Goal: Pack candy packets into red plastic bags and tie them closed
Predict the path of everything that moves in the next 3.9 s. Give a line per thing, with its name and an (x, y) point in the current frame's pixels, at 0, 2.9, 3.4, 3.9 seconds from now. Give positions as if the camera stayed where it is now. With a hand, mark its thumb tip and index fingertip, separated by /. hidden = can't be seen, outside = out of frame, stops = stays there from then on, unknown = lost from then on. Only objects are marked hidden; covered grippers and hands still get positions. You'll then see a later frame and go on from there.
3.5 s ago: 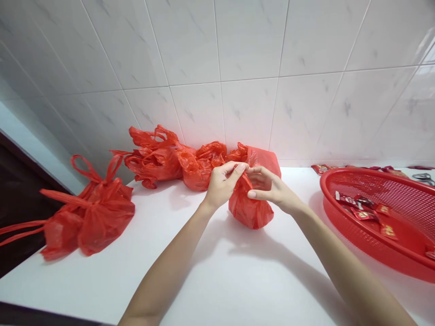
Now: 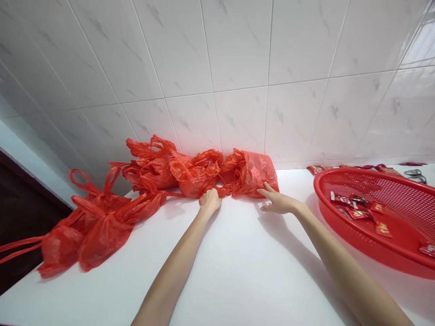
open red plastic bag: (223, 191) (260, 219) (254, 212) (268, 229)
left hand: (224, 199)/(220, 194) (247, 215)/(252, 223) (229, 228)/(227, 225) (249, 217)/(255, 221)
right hand: (263, 209)/(256, 190) (273, 229)/(270, 230) (275, 229)/(280, 226) (269, 229)/(261, 224)

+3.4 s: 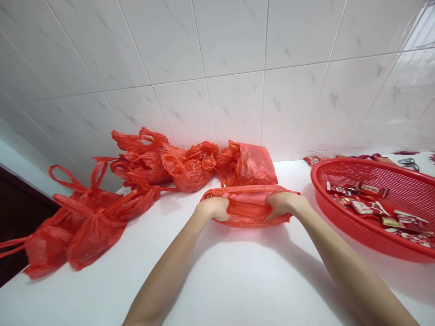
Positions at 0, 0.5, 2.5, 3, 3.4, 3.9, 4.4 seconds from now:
open red plastic bag: (250, 206) (265, 222) (258, 211) (258, 212) (263, 216) (259, 223) (249, 219)
handful of red candy packets: hidden hidden hidden (390, 201) (345, 175) (257, 217) (249, 220)
left hand: (225, 222)/(223, 219) (245, 211)/(251, 215) (242, 224)/(238, 222) (243, 225)/(239, 223) (244, 227)/(240, 225) (235, 237)/(239, 226) (227, 241)/(236, 224)
right hand: (271, 221)/(276, 218) (266, 223)/(258, 217) unknown

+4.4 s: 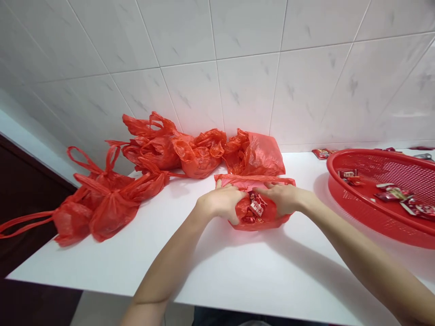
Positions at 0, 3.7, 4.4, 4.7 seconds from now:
open red plastic bag: (256, 205) (261, 185) (259, 185) (266, 196)
handful of red candy packets: (255, 206) (255, 215) stops
red and white candy packet: hidden hidden (256, 190) (259, 203)
left hand: (235, 223)/(243, 209) (300, 290)/(306, 295) (237, 212)/(242, 218) (247, 228)/(251, 235)

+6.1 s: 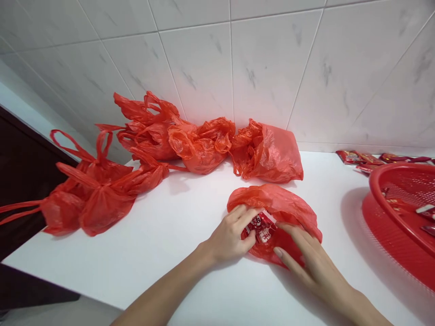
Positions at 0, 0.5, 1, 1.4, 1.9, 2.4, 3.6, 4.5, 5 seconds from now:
open red plastic bag: (273, 220) (272, 223) (266, 219) (259, 217) (264, 217) (268, 220) (273, 223) stops
red and white candy packet: (259, 223) (266, 230) (260, 219) (258, 223) (264, 220) (271, 220) (268, 220) (274, 224) (274, 228)
left hand: (251, 228)/(264, 212) (256, 236)/(271, 221) (261, 228)/(263, 213) (264, 231)/(266, 217) (266, 229)/(265, 210) (266, 230)/(263, 204) (261, 230)/(260, 201) (266, 234)/(264, 207) (265, 231)/(263, 214)
right hand: (278, 248)/(274, 227) (274, 237)/(270, 232) (269, 228)/(267, 229) (268, 218)/(268, 219) (277, 215)/(281, 225) (281, 216)/(285, 224) (274, 228)/(272, 205) (286, 232)/(280, 217) (285, 235)/(280, 222)

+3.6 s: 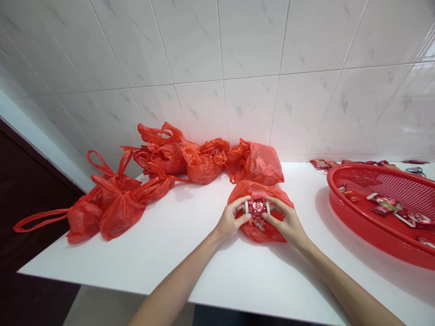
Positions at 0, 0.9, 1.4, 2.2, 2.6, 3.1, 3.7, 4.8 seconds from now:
left hand: (254, 216)/(252, 198) (256, 216)/(254, 199) (256, 214)/(254, 205) (250, 208)/(251, 212) stops
right hand: (262, 212)/(261, 198) (269, 210)/(266, 204) (268, 212)/(266, 207) (266, 212)/(269, 212) (267, 215)/(269, 209) (268, 214)/(268, 207) (267, 214)/(267, 208) (268, 208)/(271, 218)

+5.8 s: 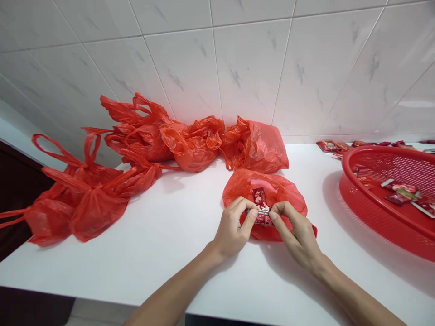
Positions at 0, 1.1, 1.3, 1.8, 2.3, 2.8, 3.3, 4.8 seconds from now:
left hand: (256, 209)/(257, 218) (257, 210)/(262, 207) (257, 210)/(261, 207) stops
right hand: (271, 211)/(274, 220) (280, 208)/(278, 214) (280, 208)/(278, 213) (279, 208)/(277, 212) (279, 207)/(278, 212) (278, 208)/(276, 213) stops

